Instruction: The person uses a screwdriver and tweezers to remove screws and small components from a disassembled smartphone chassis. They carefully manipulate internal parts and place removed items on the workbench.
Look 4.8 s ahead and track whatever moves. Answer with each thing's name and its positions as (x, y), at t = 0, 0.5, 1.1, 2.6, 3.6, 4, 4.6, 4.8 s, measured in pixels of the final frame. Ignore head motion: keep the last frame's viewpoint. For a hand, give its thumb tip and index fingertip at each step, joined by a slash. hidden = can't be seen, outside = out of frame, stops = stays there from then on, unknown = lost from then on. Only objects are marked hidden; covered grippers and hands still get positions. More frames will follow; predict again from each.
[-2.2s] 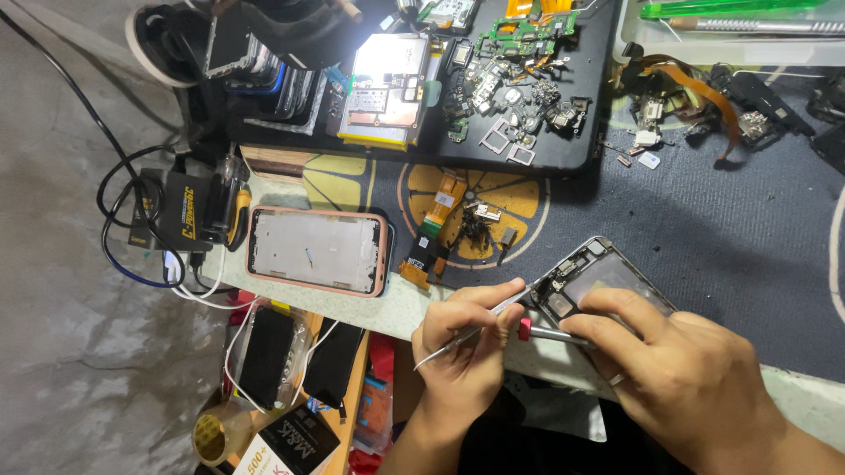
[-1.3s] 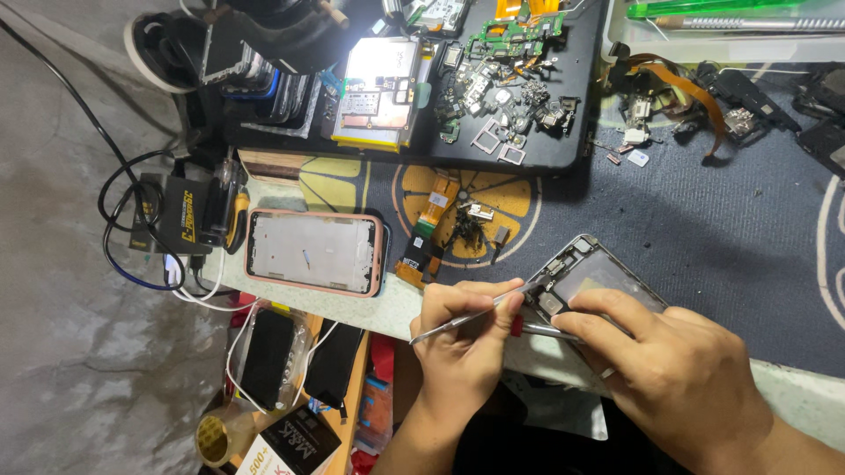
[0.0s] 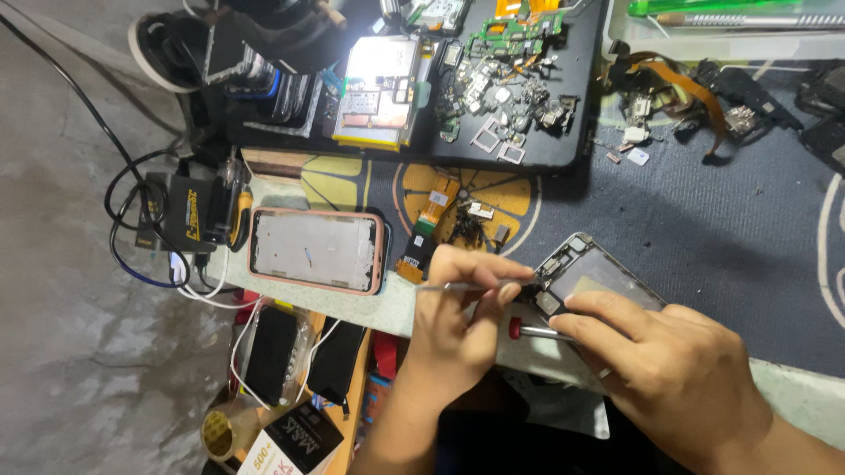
red-capped screwdriver: (549, 334) (547, 336) (546, 333) (547, 333) (559, 350) stops
thin metal pry tool: (473, 286) (470, 330) (467, 318) (486, 342) (527, 375) stops
left hand: (502, 289)/(485, 282) (512, 313)/(489, 312) (507, 308)/(480, 306) (520, 317)/(491, 320) (543, 357)/(534, 362) stops
right hand: (588, 359)/(563, 326) (588, 364)/(561, 327) (588, 362)/(559, 323) (591, 364)/(558, 326) (616, 379)/(582, 338) (611, 384)/(577, 336) (603, 385)/(579, 342) (601, 384)/(579, 342)

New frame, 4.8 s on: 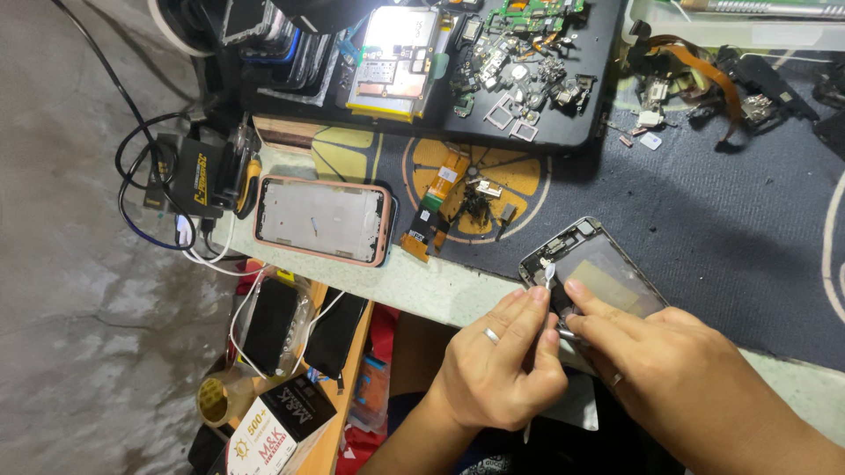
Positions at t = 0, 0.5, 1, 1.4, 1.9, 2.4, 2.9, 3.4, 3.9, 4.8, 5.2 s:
open smartphone chassis: (611, 290) (609, 288) (612, 290) (613, 290) (613, 289) (615, 289) (613, 289) (623, 326) (630, 329) (626, 331) (617, 323)
red-capped screwdriver: (568, 334) (567, 333) (569, 334) (569, 335) (569, 337) (571, 336) (565, 332) (631, 252) (629, 256) (625, 259) (628, 248)
thin metal pry tool: (537, 350) (535, 351) (538, 351) (539, 349) (536, 349) (532, 349) (519, 348) (511, 328) (506, 243) (509, 242) (494, 327)
left hand: (557, 335)/(546, 340) (555, 329)/(544, 339) (556, 332)/(545, 346) (561, 338)/(551, 340) (556, 334)/(546, 336) (554, 331)/(544, 327) (539, 328)/(535, 321) (527, 293)/(535, 270) (566, 281)/(559, 278) (560, 277)/(549, 285) (513, 296)/(524, 278)
right hand: (606, 369)/(586, 326) (609, 373)/(586, 328) (603, 372)/(587, 328) (604, 370)/(585, 331) (602, 372)/(586, 333) (600, 369)/(590, 339) (601, 363)/(582, 321) (632, 289)/(618, 275) (628, 287)/(618, 280) (622, 292)/(617, 287) (628, 284)/(618, 283)

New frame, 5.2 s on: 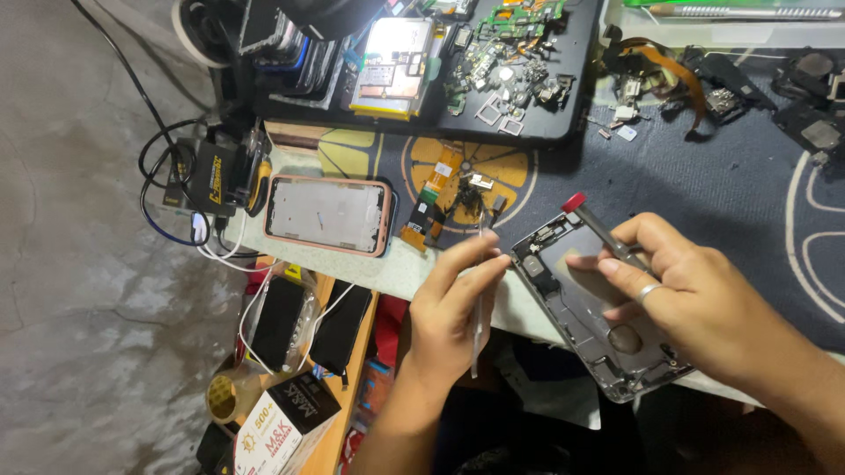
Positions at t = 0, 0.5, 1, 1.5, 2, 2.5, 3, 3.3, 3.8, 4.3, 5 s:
open smartphone chassis: (598, 306) (617, 297) (626, 274) (612, 275) (619, 265) (618, 262) (617, 263) stops
red-capped screwdriver: (603, 234) (634, 226) (677, 194) (624, 219) (575, 249) (571, 245) (570, 242) (568, 244) (580, 240) stops
left hand: (496, 276)/(503, 255) (496, 280)/(497, 267) (505, 284)/(494, 265) (512, 288)/(501, 271) (515, 293)/(507, 291) (507, 298)/(498, 292) (504, 298)/(492, 294) (507, 301)/(499, 299) (505, 299)/(500, 296) (502, 300)/(505, 293) (506, 285)/(493, 277)
right hand: (604, 266)/(597, 267) (640, 258)/(640, 244) (657, 231)/(660, 225) (589, 245)/(620, 231) (562, 260)/(547, 228) (572, 260)/(554, 227) (569, 256)/(554, 225) (564, 258)/(547, 228) (544, 269)/(565, 228) (560, 275)/(569, 229) (563, 275)/(576, 234)

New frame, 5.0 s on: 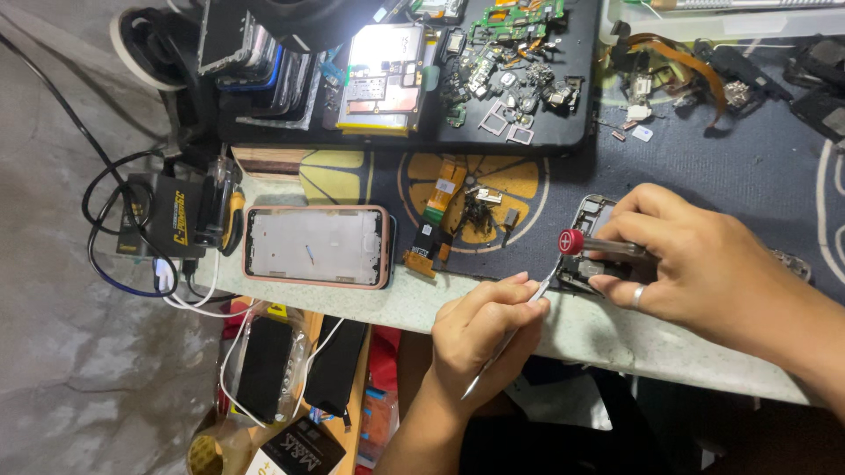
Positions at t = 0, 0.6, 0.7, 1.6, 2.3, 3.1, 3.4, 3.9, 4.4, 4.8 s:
red-capped screwdriver: (606, 245) (604, 248) (603, 247) (601, 251) (599, 251) (601, 257) (596, 250) (610, 259) (620, 272) (617, 268)
thin metal pry tool: (510, 332) (496, 310) (492, 307) (505, 330) (552, 329) (558, 334) (500, 342) (500, 312) (491, 309) (497, 315)
left hand: (545, 309)/(535, 304) (541, 288)/(522, 293) (538, 285)/(518, 292) (544, 314)/(531, 301) (566, 327)/(557, 320) (569, 335)/(559, 331) (522, 333)/(521, 314) (525, 307)/(530, 287) (519, 313)/(520, 294) (526, 315)/(522, 296)
right hand: (595, 290)/(603, 244) (590, 292)/(599, 245) (595, 292)/(600, 247) (585, 287)/(597, 246) (582, 287)/(594, 246) (594, 292)/(606, 246) (587, 288)/(607, 247) (592, 292)/(595, 254) (619, 283)/(594, 251) (603, 281)/(594, 260)

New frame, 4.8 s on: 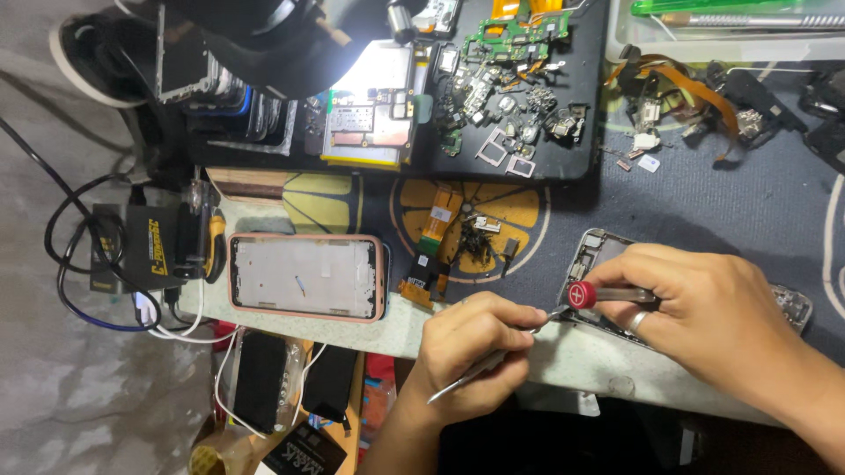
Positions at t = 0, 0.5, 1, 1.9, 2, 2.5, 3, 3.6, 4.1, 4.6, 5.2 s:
open smartphone chassis: (654, 297) (656, 301) (653, 312) (680, 330) (680, 328) (658, 343) (658, 346) (651, 341) (655, 341) (660, 342) (656, 337)
red-capped screwdriver: (617, 294) (619, 295) (654, 384) (603, 422) (603, 383) (626, 319) (618, 328) (616, 318) (621, 311) (625, 314) (666, 258)
thin metal pry tool: (494, 358) (494, 362) (493, 357) (496, 343) (480, 341) (489, 381) (505, 383) (473, 384) (496, 393) (499, 398) (508, 394)
left hand: (524, 354)/(520, 339) (528, 353)/(519, 342) (532, 352)/(526, 334) (535, 338)/(523, 333) (520, 334)/(503, 332) (528, 379)/(521, 374) (547, 379)/(536, 381) (510, 374)/(495, 374) (532, 378)/(523, 376) (538, 381)/(526, 380) (548, 365)/(543, 368)
right hand: (603, 308)/(593, 284) (607, 310)/(591, 283) (669, 393)/(628, 369) (654, 418)/(615, 368) (641, 397)/(609, 353) (623, 358)/(610, 308) (617, 355)/(609, 311) (621, 352)/(616, 309) (624, 350)/(619, 307) (613, 356)/(619, 320) (657, 295)/(641, 288)

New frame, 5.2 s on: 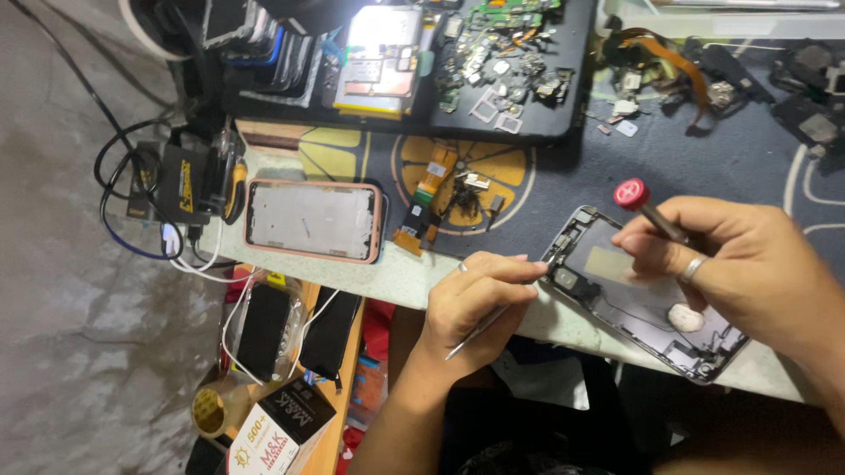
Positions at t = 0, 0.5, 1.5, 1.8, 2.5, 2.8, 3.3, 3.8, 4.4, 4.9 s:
open smartphone chassis: (642, 293) (651, 295) (693, 301) (689, 288) (711, 313) (687, 329) (682, 342) (668, 350) (661, 367) (654, 374)
red-capped screwdriver: (657, 219) (646, 215) (775, 232) (749, 304) (759, 379) (704, 430) hidden hidden hidden hidden
thin metal pry tool: (492, 317) (497, 317) (514, 310) (538, 289) (545, 308) (539, 307) (533, 304) (532, 304) (476, 279) (510, 304)
left hand: (532, 297)/(525, 292) (533, 306)/(527, 293) (562, 294)/(562, 279) (584, 286)/(579, 266) (573, 294)/(581, 276) (567, 298)/(576, 278) (558, 297)/(567, 270) (559, 299)/(567, 269) (513, 278)/(520, 248) (548, 293)/(548, 275)
right hand: (646, 252)/(632, 249) (636, 241)/(621, 245) (753, 267)/(742, 239) (726, 366)/(767, 263) (762, 364)/(786, 308) (749, 380)/(740, 347) (730, 426)/(714, 396) (708, 454)/(698, 423) (695, 445)/(693, 406) (692, 461)/(677, 428)

